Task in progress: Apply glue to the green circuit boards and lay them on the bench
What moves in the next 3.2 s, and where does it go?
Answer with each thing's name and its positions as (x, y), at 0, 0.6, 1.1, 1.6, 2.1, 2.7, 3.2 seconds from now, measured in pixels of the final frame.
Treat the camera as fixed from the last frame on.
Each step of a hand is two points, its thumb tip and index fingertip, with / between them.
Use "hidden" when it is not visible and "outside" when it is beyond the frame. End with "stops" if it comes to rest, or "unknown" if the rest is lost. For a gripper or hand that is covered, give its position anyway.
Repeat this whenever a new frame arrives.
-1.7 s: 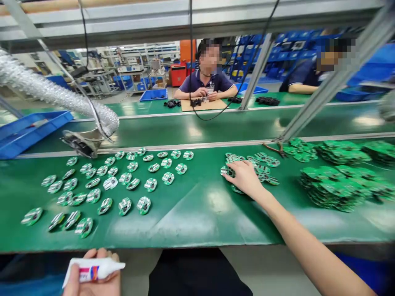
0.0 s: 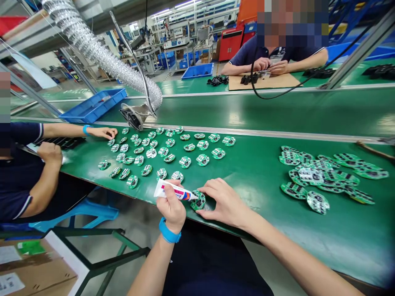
white glue tube: (176, 192) (178, 195) (175, 192) (171, 192) (172, 195) (177, 204) (182, 202)
left hand: (167, 185)/(179, 186) (170, 189)/(181, 188) (169, 186)/(180, 186) (165, 187)/(176, 185) (166, 190)/(178, 189) (170, 198)/(182, 194) (177, 198)/(188, 192)

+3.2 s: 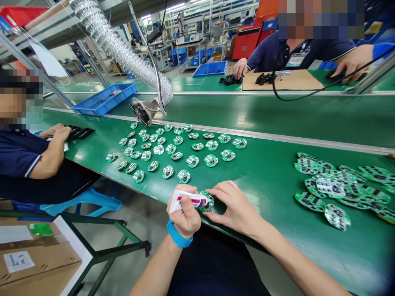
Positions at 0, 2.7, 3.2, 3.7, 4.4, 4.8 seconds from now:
white glue tube: (189, 201) (111, 226) hidden hidden hidden (203, 190)
round green circuit board: (206, 201) (135, 133) hidden hidden hidden hidden
round green circuit board: (331, 187) hidden (333, 184) (286, 199) (271, 194) (259, 196)
left hand: (184, 197)/(195, 192) (102, 221)/(106, 218) unknown
right hand: (206, 210)/(205, 196) (133, 136)/(132, 132) (311, 183)/(310, 175) (274, 201)/(276, 188) (258, 199)/(262, 181) (248, 203)/(254, 191)

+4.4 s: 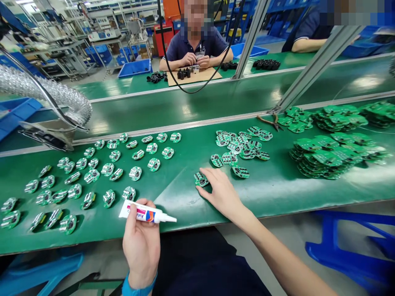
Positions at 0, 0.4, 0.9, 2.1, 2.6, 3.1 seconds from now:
white glue tube: hidden (143, 207) (146, 210) (143, 215) (143, 221) (135, 223)
round green circuit board: (201, 178) (195, 184) (184, 203) (180, 208) (178, 211) (176, 214)
right hand: (199, 185)/(197, 169) (193, 192)/(194, 180) (179, 210)/(183, 198) (177, 213)/(179, 200) (175, 216)/(177, 202) (174, 218)/(175, 205)

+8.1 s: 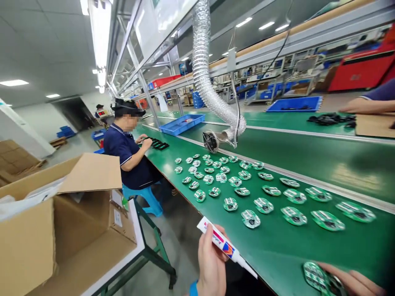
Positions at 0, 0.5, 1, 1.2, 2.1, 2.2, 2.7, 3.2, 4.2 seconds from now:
white glue tube: (223, 244) (225, 245) (226, 236) (238, 227) (293, 243) (293, 244) (288, 239) (284, 235) (280, 236)
round green circuit board: hidden hidden (319, 278) (319, 271) (324, 276) (324, 278) (323, 280) (322, 280) (329, 280)
left hand: (209, 224)/(223, 233) (209, 222)/(225, 233) (219, 220)/(226, 229) (230, 211)/(237, 217) (287, 231)/(300, 240) (287, 232)/(300, 241) (284, 229)/(294, 236) (280, 226)/(292, 234) (275, 227)/(288, 234)

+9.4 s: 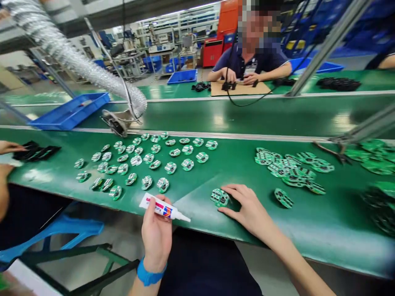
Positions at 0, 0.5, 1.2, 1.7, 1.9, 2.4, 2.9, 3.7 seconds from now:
white glue tube: (178, 201) (189, 190) (204, 191) (204, 189) (203, 187) (203, 196) (200, 191) (200, 190)
right hand: (220, 203)/(220, 189) (216, 205)/(222, 196) (217, 204)/(222, 197) (218, 204)/(223, 196) stops

